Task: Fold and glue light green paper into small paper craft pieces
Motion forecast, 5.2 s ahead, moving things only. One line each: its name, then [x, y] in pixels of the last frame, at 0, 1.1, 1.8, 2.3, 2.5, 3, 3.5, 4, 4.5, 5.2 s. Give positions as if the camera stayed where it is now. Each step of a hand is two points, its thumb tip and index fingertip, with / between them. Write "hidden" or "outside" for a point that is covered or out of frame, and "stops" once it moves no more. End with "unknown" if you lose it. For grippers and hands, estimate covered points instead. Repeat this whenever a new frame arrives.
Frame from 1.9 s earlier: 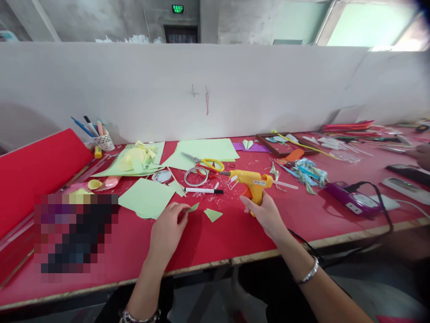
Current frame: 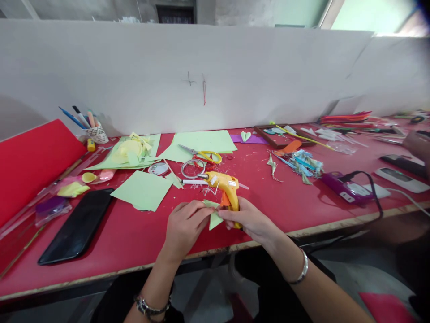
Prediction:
yellow hot glue gun: [226, 186] [238, 179] [235, 180] [236, 180] [236, 180] [235, 180] [234, 181] [246, 178] [237, 189] [236, 189]
folded light green paper triangle: [215, 220] [220, 203] [219, 205] [219, 205] [219, 205] [219, 206] [218, 208] [197, 194] [198, 192] [187, 206]
left hand: [208, 213]/[213, 211] [211, 212]/[212, 210] [210, 213]/[210, 212] [211, 213]/[212, 213] [210, 213]/[212, 212] [208, 213]/[208, 217] [206, 215]/[209, 220] [186, 206]/[189, 210] [187, 206]/[190, 209] [173, 200]/[174, 200]
right hand: [217, 212]/[223, 214] [224, 200]/[230, 203] [223, 203]/[228, 205] [223, 203]/[228, 204] [223, 202]/[228, 203] [221, 204]/[227, 204] [221, 204]/[227, 206] [233, 194]/[244, 196] [225, 206]/[239, 205] [228, 203]/[238, 203]

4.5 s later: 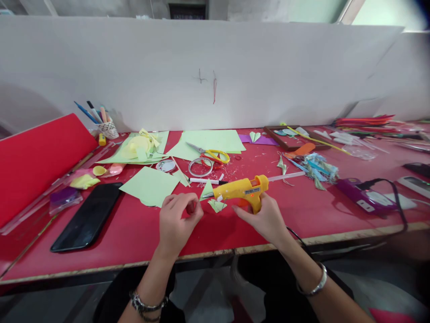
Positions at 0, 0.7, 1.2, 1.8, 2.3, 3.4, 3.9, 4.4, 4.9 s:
yellow hot glue gun: [247, 189] [245, 189] [249, 187] [240, 197] stops
folded light green paper triangle: [206, 190] [195, 204] [196, 206] [196, 204] stops
left hand: [195, 204]/[198, 207] [181, 197]/[182, 196] [196, 204]/[195, 201] [191, 197]/[192, 197] stops

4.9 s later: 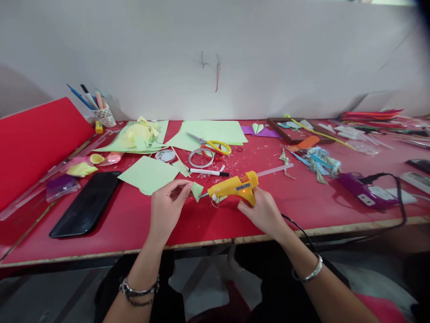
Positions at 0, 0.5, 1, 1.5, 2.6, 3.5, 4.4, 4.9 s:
yellow hot glue gun: [239, 187] [239, 185] [241, 184] [242, 183] hidden [281, 158] stops
folded light green paper triangle: [197, 190] [197, 191] [197, 191] [198, 192] [198, 196] [196, 195] [207, 202] [206, 202]
folded light green paper triangle: [218, 199] [218, 199] [218, 199] [218, 199] [218, 199] [218, 199] [233, 186] [227, 197]
left hand: [192, 186]/[192, 186] [192, 186]/[192, 186] [192, 186]/[193, 187] [193, 187]/[194, 187] [191, 188]/[193, 189] [190, 188]/[193, 190] [202, 194]/[203, 198] [202, 197]/[201, 197]

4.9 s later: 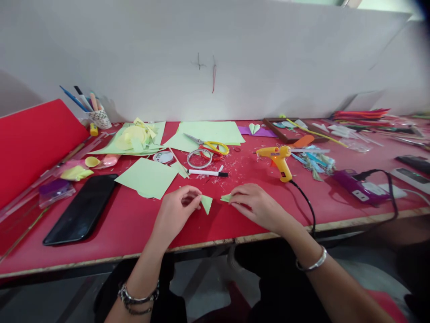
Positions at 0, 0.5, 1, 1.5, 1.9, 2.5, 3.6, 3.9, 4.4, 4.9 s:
folded light green paper triangle: [206, 203] [206, 205] [211, 207] [215, 211] [216, 212] [220, 213] [217, 216] [215, 216] stops
folded light green paper triangle: [226, 197] [226, 203] [230, 208] [239, 206] [234, 193] [216, 209] [214, 214] stops
left hand: [201, 198]/[201, 198] [201, 198]/[201, 199] [205, 200]/[206, 202] [210, 201]/[212, 203] [211, 203]/[214, 203] [212, 204]/[214, 204] [210, 203]/[213, 204] [205, 205]/[210, 207] [208, 209]/[211, 212] [207, 205]/[207, 217]
right hand: [234, 202]/[229, 205] [231, 201]/[223, 200] [235, 205]/[219, 206] [242, 201]/[236, 203] [241, 192]/[237, 195] [223, 204]/[219, 209] [217, 208]/[214, 210] [215, 207]/[214, 210] [215, 207]/[217, 210] [217, 207]/[218, 211]

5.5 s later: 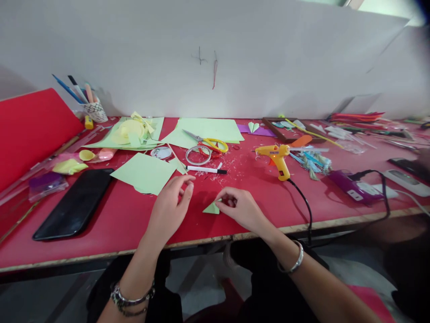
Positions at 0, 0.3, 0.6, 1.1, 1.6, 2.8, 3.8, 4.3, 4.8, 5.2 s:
folded light green paper triangle: [212, 209] [219, 187] [217, 191] [220, 187] [224, 192] [230, 193] [229, 192] [229, 195] [232, 198] [232, 197]
folded light green paper triangle: [212, 208] [219, 186] [217, 190] [220, 185] [224, 190] [230, 192] [229, 191] [229, 195] [232, 197] [232, 196]
left hand: [194, 186]/[196, 180] [203, 190]/[197, 178] [220, 200]/[212, 183] [221, 197]/[206, 168] [222, 197]/[224, 186] [227, 200]/[227, 207] [224, 200]/[226, 200] [223, 199]/[223, 201] [226, 201]/[226, 204] [227, 201]/[227, 206]
right hand: [218, 202]/[217, 203] [226, 192]/[228, 192] [224, 195]/[227, 195] [226, 194]/[228, 196] [227, 195]/[228, 198] [237, 189]/[237, 185] [236, 188]/[235, 188] [235, 195]/[234, 192] [231, 200]/[232, 200] [232, 199]/[233, 199]

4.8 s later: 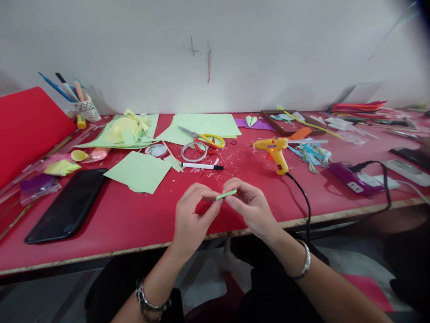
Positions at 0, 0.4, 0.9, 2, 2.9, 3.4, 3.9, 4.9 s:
right hand: [225, 197]/[226, 197] [226, 196]/[227, 196] [228, 195]/[230, 194] [229, 194]/[233, 195] [228, 195]/[231, 196] [229, 195]/[232, 194] [232, 192]/[235, 192] [235, 193]/[239, 192]

